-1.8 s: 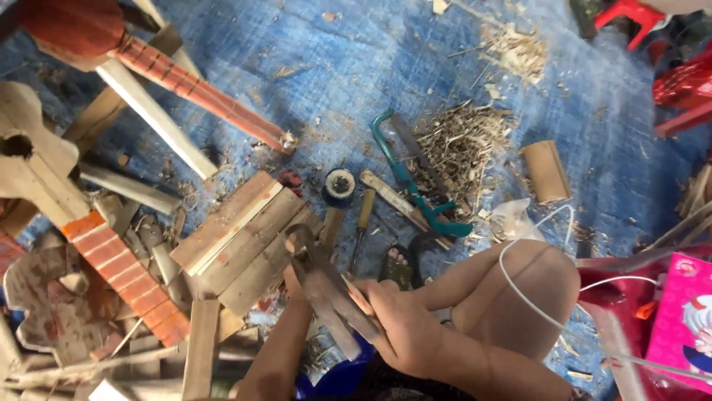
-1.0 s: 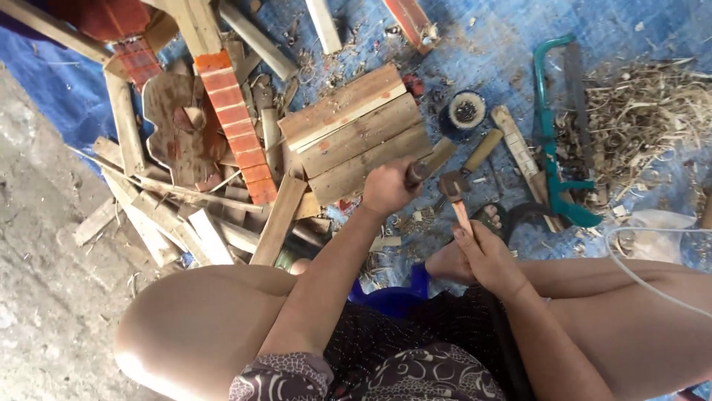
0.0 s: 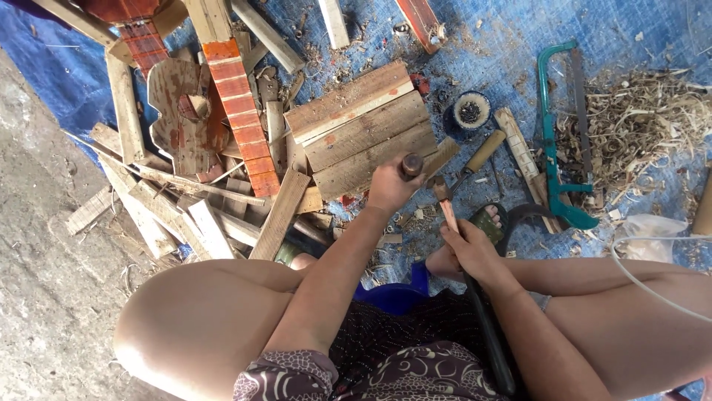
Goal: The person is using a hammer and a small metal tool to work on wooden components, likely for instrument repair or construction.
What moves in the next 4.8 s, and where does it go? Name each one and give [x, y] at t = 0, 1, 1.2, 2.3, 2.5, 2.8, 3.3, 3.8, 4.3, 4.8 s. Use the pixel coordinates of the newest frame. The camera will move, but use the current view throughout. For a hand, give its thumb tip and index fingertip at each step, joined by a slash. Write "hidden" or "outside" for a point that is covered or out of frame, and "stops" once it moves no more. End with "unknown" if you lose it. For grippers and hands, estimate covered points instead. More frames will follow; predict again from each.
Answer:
claw hammer with black grip: [449, 216] [453, 215] [453, 216] [480, 202] [489, 205] [474, 211] [466, 209] [466, 208] [468, 212] [471, 215]
chisel with round dark handle: [409, 168] [410, 172] [412, 173] [420, 172] [426, 176] [427, 181] [431, 180] [436, 181] [443, 182] [450, 183]
left hand: [431, 180]/[415, 171] [424, 180]/[415, 168] [425, 180]/[416, 168] [424, 184]/[414, 166] [428, 187]/[420, 169] [428, 190]/[423, 175] [431, 189]/[429, 176] [442, 193]/[441, 183] [455, 189]/[450, 184] [451, 193]/[447, 186]
right hand: [446, 228]/[442, 229] [446, 225]/[441, 228] [446, 225]/[441, 228] [472, 228]/[459, 206] [479, 238]/[466, 215] [471, 231]/[453, 220] [465, 226]/[451, 227] [465, 243]/[457, 226] unknown

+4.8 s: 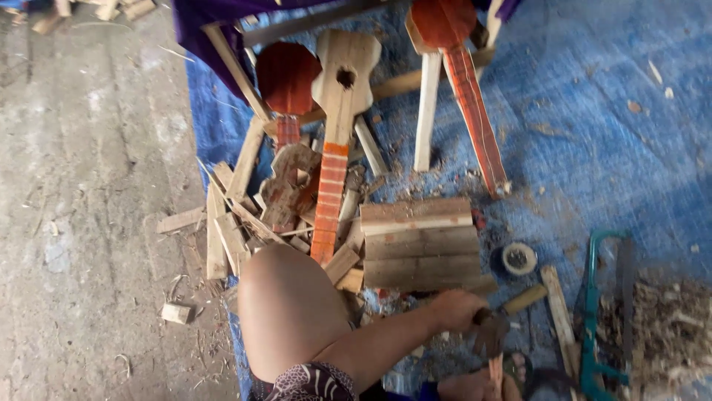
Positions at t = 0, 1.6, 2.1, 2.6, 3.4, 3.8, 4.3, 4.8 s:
claw hammer with black grip: [494, 356] [532, 364] [483, 351] [480, 345] [496, 360] stops
chisel with round dark handle: [482, 317] [462, 302] [460, 305] [462, 300] [456, 295] [460, 293] [455, 293] [451, 290]
left hand: [481, 327]/[479, 319] [457, 312]/[464, 305] [464, 319]/[468, 308] [464, 311]/[462, 311] [457, 305]/[455, 299] [464, 303]/[459, 298] [460, 304]/[459, 295] [457, 304]/[456, 289]
right hand: [494, 375]/[498, 356] [513, 382]/[500, 353] [481, 373]/[492, 351] [479, 366]/[466, 349] [499, 380]/[482, 364] [486, 371]/[477, 363] [483, 371]/[475, 359] [480, 373]/[474, 360]

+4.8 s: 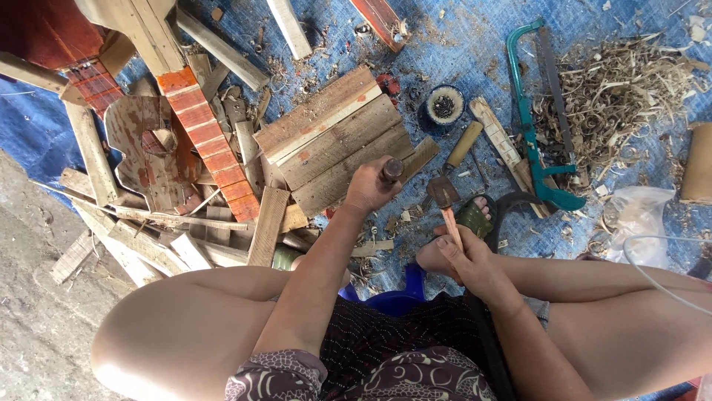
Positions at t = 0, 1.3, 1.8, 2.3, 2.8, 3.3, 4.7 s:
claw hammer with black grip: [451, 223] [488, 242] [512, 271] [526, 256] [450, 217] [435, 204] [443, 212]
left hand: [401, 184]/[395, 170] [397, 193]/[403, 185] [399, 196]/[402, 186] [400, 190]/[397, 186] [399, 191]/[397, 186] [401, 192]/[398, 186] [404, 178]/[383, 173]
right hand: [443, 241]/[434, 231] [473, 229]/[462, 192] [478, 263]/[452, 262] [492, 258]/[448, 261] [453, 236]/[430, 232] [437, 217]/[417, 227] [438, 224]/[426, 223]

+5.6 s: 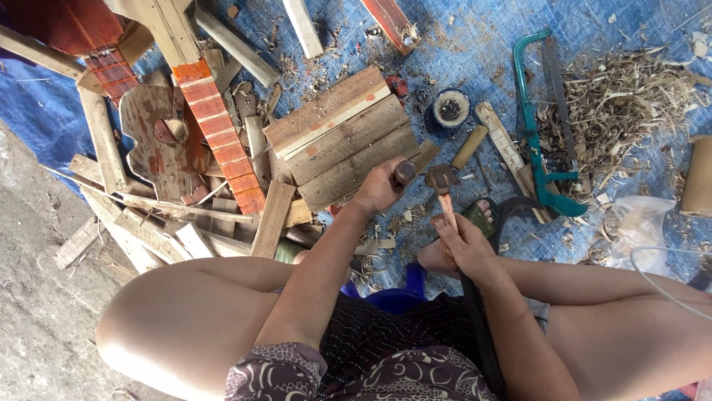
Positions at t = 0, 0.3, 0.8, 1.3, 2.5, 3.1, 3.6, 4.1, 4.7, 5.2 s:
claw hammer with black grip: [447, 209] [448, 210] [447, 209] [446, 209] [465, 214] [432, 219] [461, 215] [450, 212] [461, 205] [459, 204]
chisel with round dark handle: [402, 175] [403, 174] [402, 176] [403, 178] [409, 187] [407, 189] [397, 173] [420, 231] [389, 180] [396, 182]
left hand: [406, 185]/[411, 172] [405, 182]/[413, 172] [404, 183]/[415, 172] [402, 184]/[413, 174] [410, 204]/[414, 188] [410, 205]/[419, 173] [407, 190]/[407, 161] [415, 236]/[424, 225] [404, 192]/[403, 179] [402, 192]/[408, 172]
right hand: [444, 221]/[431, 222] [442, 222]/[430, 221] [441, 221]/[431, 224] [440, 221]/[430, 227] [455, 262]/[452, 239] [440, 260]/[433, 247] [460, 226]/[441, 233] [445, 206]/[434, 218] [456, 203]/[441, 208] [452, 204]/[443, 207]

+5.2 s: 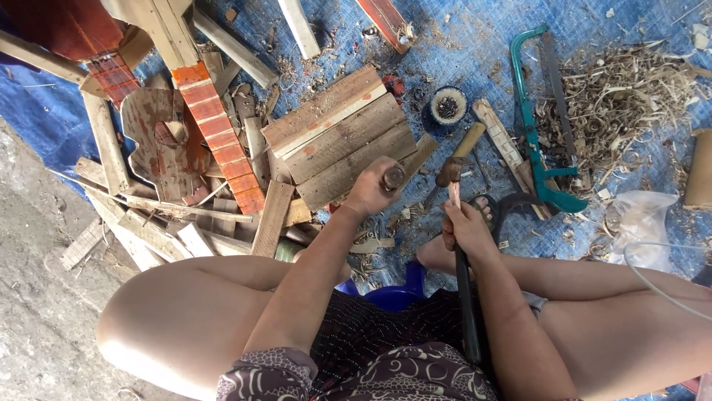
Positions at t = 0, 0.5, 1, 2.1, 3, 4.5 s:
claw hammer with black grip: [455, 200] [453, 201] [456, 197] [430, 215] [455, 240] [418, 214]
left hand: [397, 189]/[403, 169] [399, 189]/[406, 167] [402, 195]/[411, 176] [401, 198]/[406, 190] [399, 199]/[411, 170] [423, 190]/[419, 191]
right hand: [448, 201]/[439, 204] [444, 202]/[437, 206] [453, 200]/[438, 205] [434, 228]/[419, 235] [464, 278]/[443, 259] [416, 232]/[412, 239]

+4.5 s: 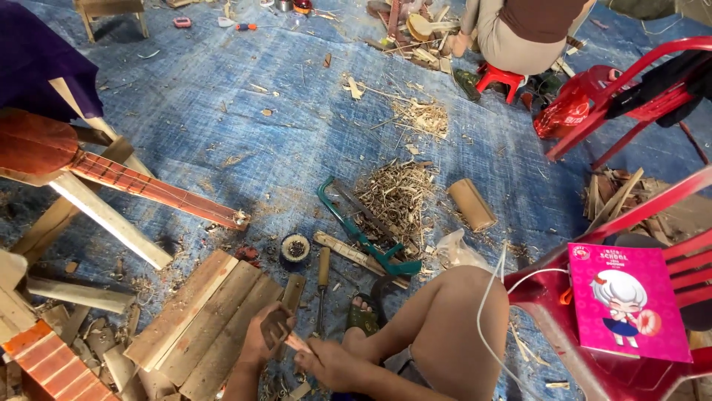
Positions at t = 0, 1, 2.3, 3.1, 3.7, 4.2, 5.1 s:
claw hammer with black grip: [291, 339] [297, 330] [324, 320] [323, 326] [322, 328] [306, 311] [300, 326]
left hand: [294, 319]/[291, 321] [294, 317]/[283, 304] [281, 326]/[274, 314] [280, 328]/[270, 311] [279, 327]/[269, 312] [282, 329]/[276, 317] [285, 327]/[281, 324]
right hand: [295, 354]/[300, 364] [301, 345]/[300, 342] [326, 331]/[322, 341] [324, 337]/[320, 348] [323, 340]/[320, 349] [312, 335]/[293, 335] [301, 341]/[300, 339]

